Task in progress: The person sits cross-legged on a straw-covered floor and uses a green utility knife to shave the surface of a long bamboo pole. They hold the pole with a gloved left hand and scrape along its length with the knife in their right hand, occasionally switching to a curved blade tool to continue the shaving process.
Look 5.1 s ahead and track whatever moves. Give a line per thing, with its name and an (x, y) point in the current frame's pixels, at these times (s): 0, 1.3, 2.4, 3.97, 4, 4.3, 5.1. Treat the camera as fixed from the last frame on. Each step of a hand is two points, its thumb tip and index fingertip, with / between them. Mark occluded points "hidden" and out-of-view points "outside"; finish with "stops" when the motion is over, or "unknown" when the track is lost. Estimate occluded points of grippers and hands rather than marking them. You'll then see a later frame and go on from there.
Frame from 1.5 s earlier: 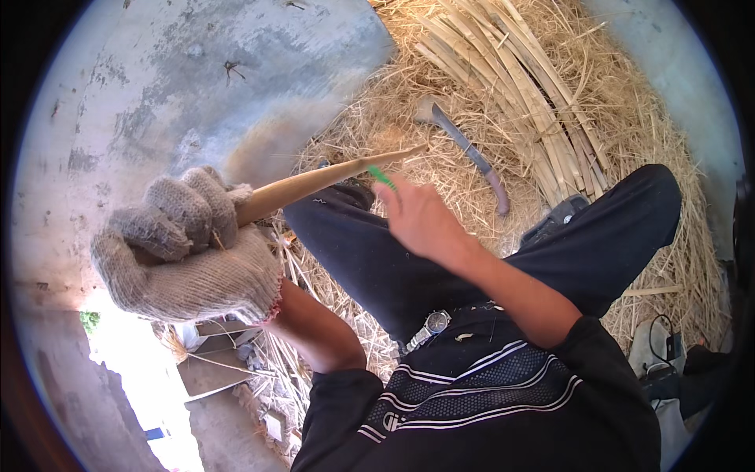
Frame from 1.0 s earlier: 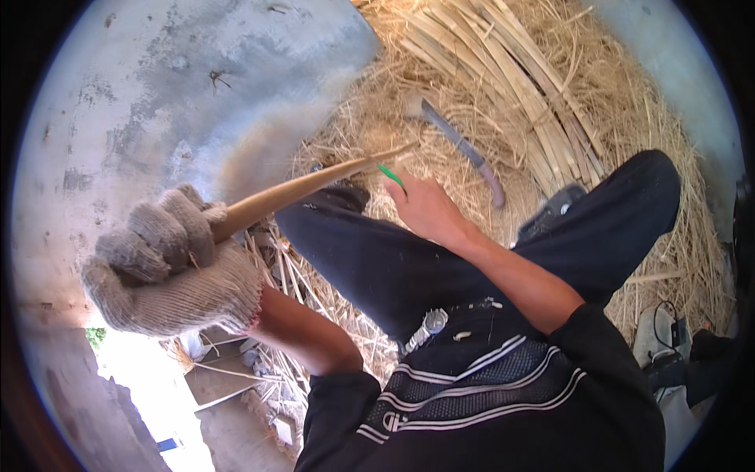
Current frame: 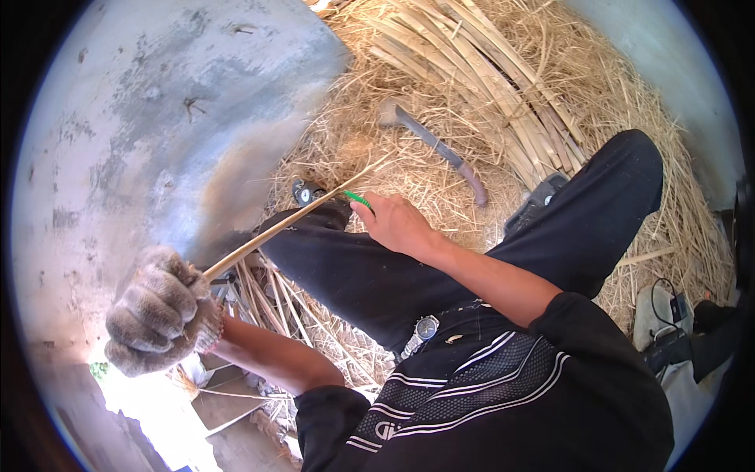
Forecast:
long bamboo strip: (295, 217) (248, 225) (242, 211) (248, 230) (246, 231) (250, 244) (256, 222)
green utility knife: (356, 198) (346, 175) (303, 246) (300, 247) (291, 259) (286, 264) (304, 226)
left hand: (110, 347)/(157, 346) (92, 264)/(120, 284) (83, 256)/(119, 286) (121, 300)/(93, 277) (114, 309)/(88, 277) (155, 276)/(104, 288) (149, 237)/(100, 268)
right hand: (357, 206)/(371, 209) (344, 183)/(355, 177) (315, 261)/(339, 254) (312, 273)/(340, 264) (305, 289)/(334, 276) (305, 294)/(330, 284) (311, 256)/(334, 245)

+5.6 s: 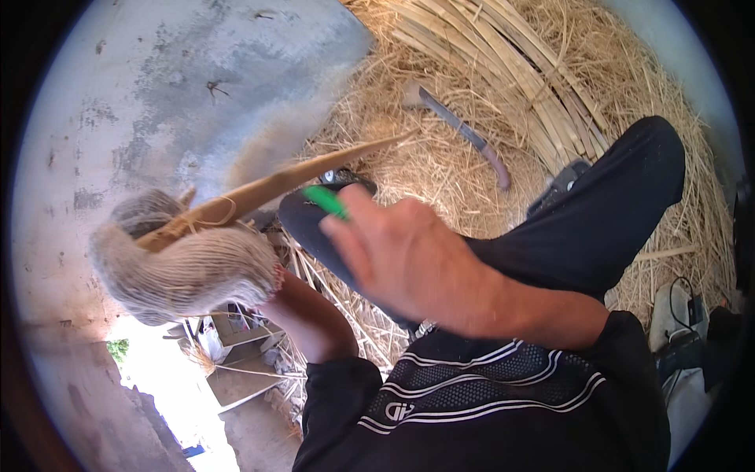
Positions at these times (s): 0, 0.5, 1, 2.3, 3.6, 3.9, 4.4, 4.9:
long bamboo strip: (289, 178) (278, 169) (284, 161) (289, 154) (290, 159) (286, 159) (277, 146) (263, 167)
green utility knife: (326, 201) (277, 214) (317, 184) (296, 173) (341, 166) (350, 161) (396, 143) (373, 153)
left hand: (160, 223)/(122, 232) (117, 209)/(125, 201) (124, 195)/(117, 201) (114, 179)/(142, 163) (129, 191)/(123, 184) (120, 198)/(120, 195) (105, 185)/(102, 191) (103, 218)/(111, 220)
right hand: (337, 229)/(360, 223) (292, 241)/(317, 232) (326, 209)/(351, 209) (309, 208)/(333, 197) (356, 189)/(372, 180) (356, 176)/(371, 173) (386, 160)/(396, 160) (372, 164)/(384, 161)

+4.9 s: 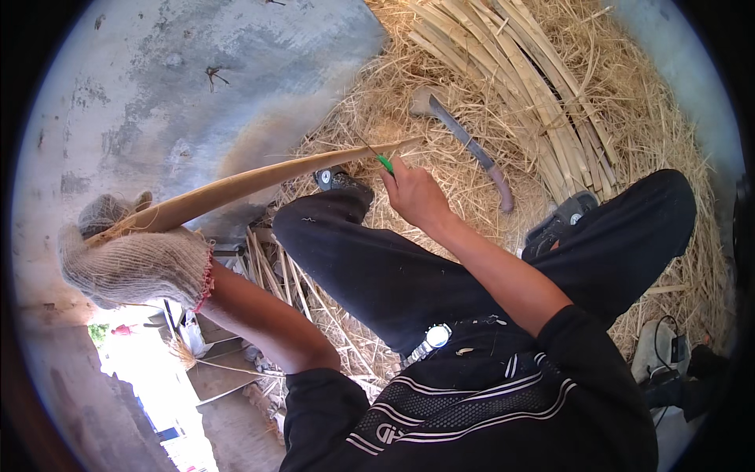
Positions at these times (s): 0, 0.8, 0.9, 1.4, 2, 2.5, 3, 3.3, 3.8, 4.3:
long bamboo strip: (269, 176) (275, 170) (274, 175) (272, 173) (259, 191) (265, 184) (259, 189) (259, 185) (268, 168) (268, 168)
green utility knife: (386, 163) (418, 156) (415, 157) (415, 152) (336, 188) (387, 169) (365, 177) (375, 171) (400, 158) (398, 158)
left hand: (84, 229)/(94, 225) (80, 232)/(96, 200) (87, 232)/(100, 201) (92, 228)/(100, 208) (98, 231)/(87, 224) (90, 212)/(119, 202) (88, 231)/(105, 206) (86, 212)/(114, 205) (92, 217)/(102, 192) (90, 221)/(96, 199)
right hand: (384, 176)/(396, 173) (412, 166)/(422, 165) (413, 161)/(422, 160) (413, 161)/(418, 166) (343, 205)/(360, 200) (386, 177)/(400, 174) (365, 193)/(380, 191) (381, 167)/(392, 166) (396, 169)/(410, 171) (397, 167)/(407, 169)

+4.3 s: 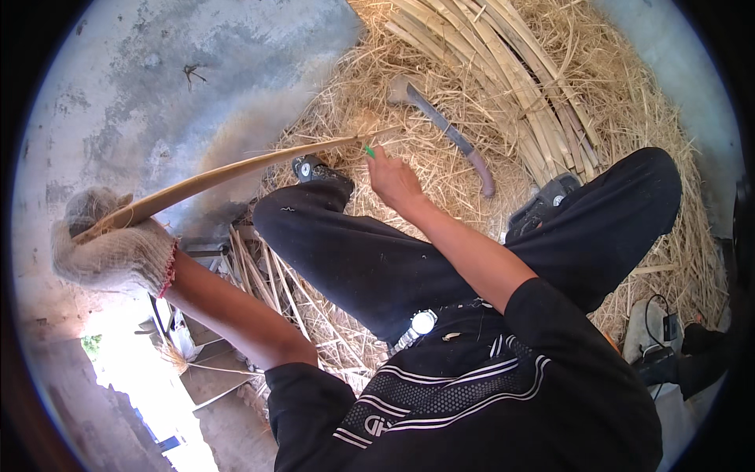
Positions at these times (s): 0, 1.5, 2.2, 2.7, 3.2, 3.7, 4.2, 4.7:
long bamboo strip: (238, 169) (249, 165) (252, 162) (251, 172) (265, 164) (254, 158) (262, 150) (250, 164)
green utility knife: (369, 151) (459, 125) (309, 174) (323, 161) (368, 153) (373, 144) (381, 145) (390, 145)
left hand: (71, 235)/(75, 213) (64, 213)/(83, 213) (63, 219)/(83, 199) (81, 210)/(78, 214) (73, 215)/(96, 206) (65, 219)/(61, 209) (74, 204)/(72, 201) (65, 226)/(87, 204)
right hand: (368, 160)/(379, 161) (431, 117)/(430, 111) (313, 189)/(327, 183) (335, 181)/(345, 169) (364, 162)/(370, 155) (371, 159)/(375, 152) (382, 151)/(386, 145) (386, 150)/(394, 144)

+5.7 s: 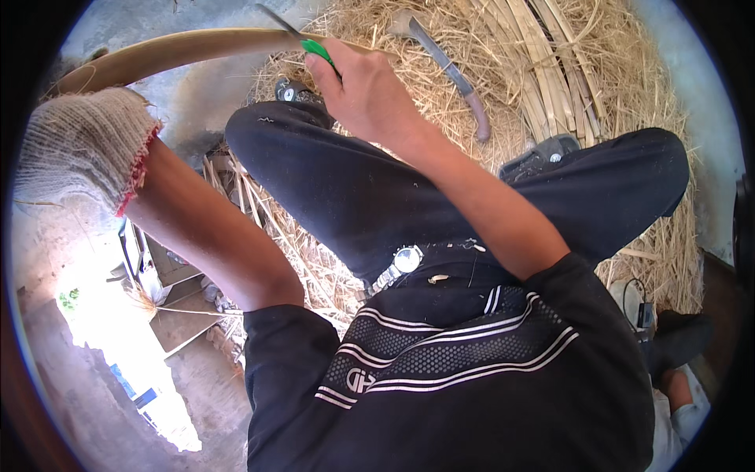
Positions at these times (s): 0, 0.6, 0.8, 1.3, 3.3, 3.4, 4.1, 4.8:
long bamboo strip: (215, 42) (199, 80) (192, 80) (194, 104) (238, 57) (239, 54) (216, 60) (241, 49)
green utility knife: (316, 51) (309, 89) (300, 89) (261, 117) (338, 68) (342, 66) (335, 74) (353, 74)
right hand: (333, 59)/(338, 59) (316, 106)/(328, 103) (301, 104)/(318, 102) (267, 131)/(285, 124) (335, 82)/(347, 82) (334, 79)/(346, 79) (344, 87)/(356, 84) (354, 79)/(362, 78)

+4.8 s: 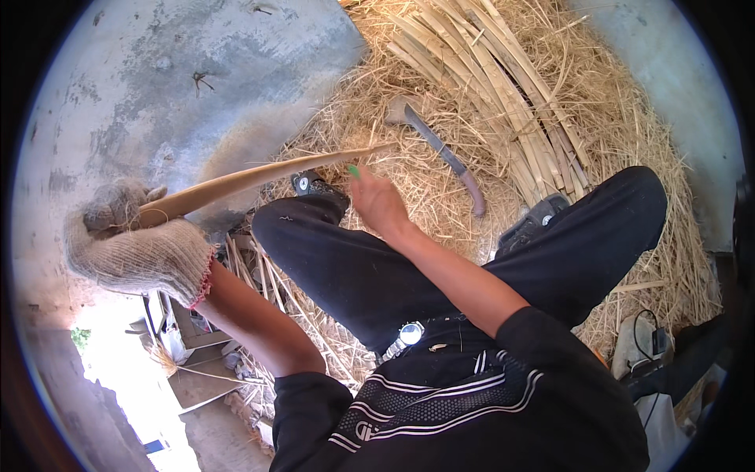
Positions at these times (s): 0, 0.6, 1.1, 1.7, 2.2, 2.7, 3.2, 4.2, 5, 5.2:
long bamboo strip: (262, 175) (255, 176) (251, 177) (248, 162) (252, 157) (246, 162) (252, 156) (256, 155) (251, 158) (249, 152)
green utility knife: (354, 171) (360, 173) (334, 172) (350, 154) (343, 161) (349, 161) (367, 155) (380, 157) (371, 151) (379, 152)
left hand: (83, 224)/(106, 204) (83, 224)/(102, 209) (97, 213)/(113, 222) (84, 194)/(101, 213) (80, 191)/(98, 206) (90, 172)/(95, 176) (94, 178)/(98, 181) (103, 165)/(114, 164) (107, 184)/(117, 182) (118, 179)/(123, 182)
right hand: (355, 176)/(362, 173) (351, 178)/(359, 179) (342, 178)/(350, 177) (350, 167)/(360, 165) (344, 176)/(353, 165) (355, 168)/(362, 166) (364, 166)/(370, 167) (377, 162)/(386, 156) (368, 156)/(374, 154) (379, 161)/(386, 159)

